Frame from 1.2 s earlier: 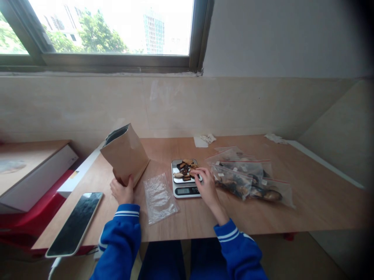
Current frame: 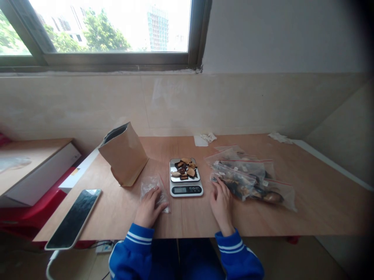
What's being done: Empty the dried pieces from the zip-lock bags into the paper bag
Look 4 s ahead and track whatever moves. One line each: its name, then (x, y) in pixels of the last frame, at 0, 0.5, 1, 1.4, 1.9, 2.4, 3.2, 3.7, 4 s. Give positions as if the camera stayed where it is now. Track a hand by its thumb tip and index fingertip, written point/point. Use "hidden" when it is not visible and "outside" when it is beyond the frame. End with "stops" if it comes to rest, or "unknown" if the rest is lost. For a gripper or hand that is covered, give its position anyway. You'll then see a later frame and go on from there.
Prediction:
clear zip-lock bag: (155, 194) (153, 198) (155, 203) (159, 206) (162, 204) (165, 202) (158, 183) stops
left hand: (165, 202)/(162, 189) (161, 204)/(157, 191) (158, 204)/(160, 194) (159, 211)/(155, 193) (162, 208)/(167, 192) (147, 192)/(148, 188) (140, 179)/(144, 180) (144, 179)/(146, 180) (144, 179)/(146, 179)
right hand: (215, 191)/(211, 182) (195, 186)/(189, 180) (178, 207)/(170, 202) (161, 209)/(157, 206) (166, 208)/(162, 206) (190, 196)/(184, 201) (192, 182)/(188, 177) (184, 173)/(185, 172) (176, 162)/(175, 160)

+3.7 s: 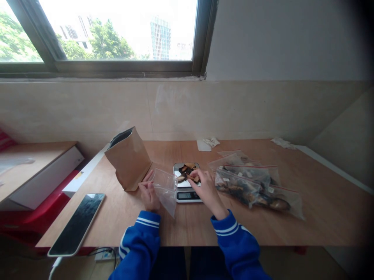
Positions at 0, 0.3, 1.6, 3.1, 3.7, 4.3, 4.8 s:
clear zip-lock bag: (164, 189) (164, 189) (164, 190) (163, 191) (163, 197) stops
handful of dried brown pieces: (187, 173) (187, 170) (182, 159) (161, 193) stops
right hand: (190, 178)/(190, 177) (182, 167)/(181, 165) (177, 154)/(171, 155) (189, 165)/(189, 168) (150, 178)/(149, 179) (188, 203)/(183, 201) (181, 185)/(175, 179)

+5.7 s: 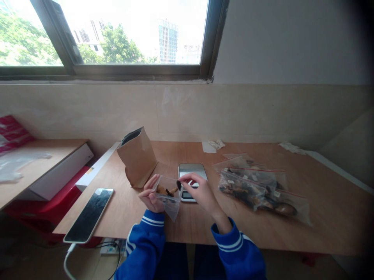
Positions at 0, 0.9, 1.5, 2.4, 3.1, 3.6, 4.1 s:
clear zip-lock bag: (167, 196) (169, 201) (185, 200) (197, 204) stops
handful of dried brown pieces: (167, 191) (169, 198) (186, 211) (196, 210) (194, 211) (193, 207) (196, 208)
left hand: (151, 195)/(152, 193) (149, 209)/(151, 204) (158, 189)/(157, 184) (177, 197)/(178, 195) (173, 196)/(173, 196) (177, 199)/(177, 196) (158, 197)/(158, 193)
right hand: (186, 182)/(182, 180) (179, 213)/(190, 183) (207, 189)/(195, 192) (222, 196)/(215, 194) (219, 198)/(213, 197) (216, 200)/(213, 197) (217, 201)/(214, 200)

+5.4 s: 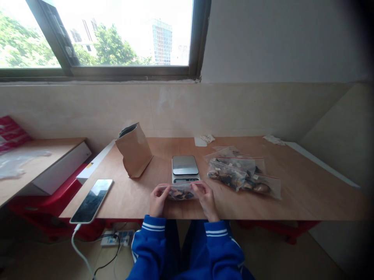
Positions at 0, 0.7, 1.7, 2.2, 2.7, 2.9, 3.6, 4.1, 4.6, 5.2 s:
clear zip-lock bag: (181, 191) (181, 192) (185, 192) (185, 192) (184, 191) (183, 191) (177, 191) (178, 187) (232, 179) (229, 180)
handful of dried brown pieces: (181, 194) (180, 195) (185, 195) (185, 195) (183, 194) (183, 194) (177, 196) (177, 190) (227, 184) (225, 186)
left hand: (169, 187)/(170, 187) (173, 187)/(173, 186) (180, 186)/(179, 185) (182, 188)/(182, 187) (181, 187)/(180, 185) (181, 187)/(181, 184) (171, 182)/(172, 183) (163, 173)/(171, 178) (134, 176)/(118, 172) (137, 171)/(131, 172)
right hand: (193, 185)/(192, 185) (190, 185)/(190, 186) (191, 185)/(190, 186) (190, 187)/(188, 187) (186, 186)/(184, 183) (185, 186)/(184, 186) (181, 185)/(181, 189) (190, 180)/(184, 185) (241, 174)/(247, 177) (230, 178)/(225, 172)

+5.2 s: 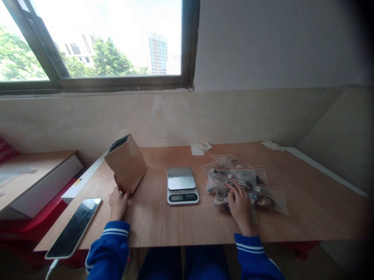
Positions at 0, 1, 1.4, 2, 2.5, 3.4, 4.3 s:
brown paper bag: (127, 163) (144, 162) stops
clear zip-lock bag: (230, 194) (230, 196) (231, 193) (231, 195) (197, 182) (165, 211) (165, 210)
left hand: (129, 188)/(123, 188) (134, 191)/(124, 183) (124, 197)/(121, 194) (126, 205)/(134, 204) (174, 196)/(185, 203) (163, 201)/(165, 215) (164, 202)/(167, 212)
right hand: (230, 192)/(225, 185) (232, 195)/(227, 187) (228, 185)/(225, 184) (231, 186)/(228, 185) (201, 183)/(194, 176) (168, 210)/(169, 219) (163, 207)/(165, 218)

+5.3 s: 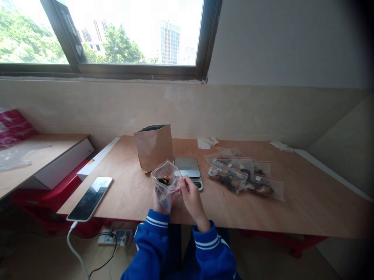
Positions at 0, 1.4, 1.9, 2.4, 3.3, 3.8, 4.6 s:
clear zip-lock bag: (167, 184) (163, 176) (161, 176) stops
handful of dried brown pieces: (165, 180) (163, 177) (161, 178) (161, 164) (165, 143) (146, 125) hidden
left hand: (160, 181)/(171, 178) (157, 172)/(161, 167) (155, 173)/(161, 169) (149, 173)/(155, 167) (150, 174)/(156, 168) stops
right hand: (181, 179)/(180, 188) (162, 182)/(159, 174) (158, 183)/(152, 176) (156, 168)/(155, 162) (165, 136)/(163, 134) (149, 126)/(142, 125) (145, 134)/(144, 136)

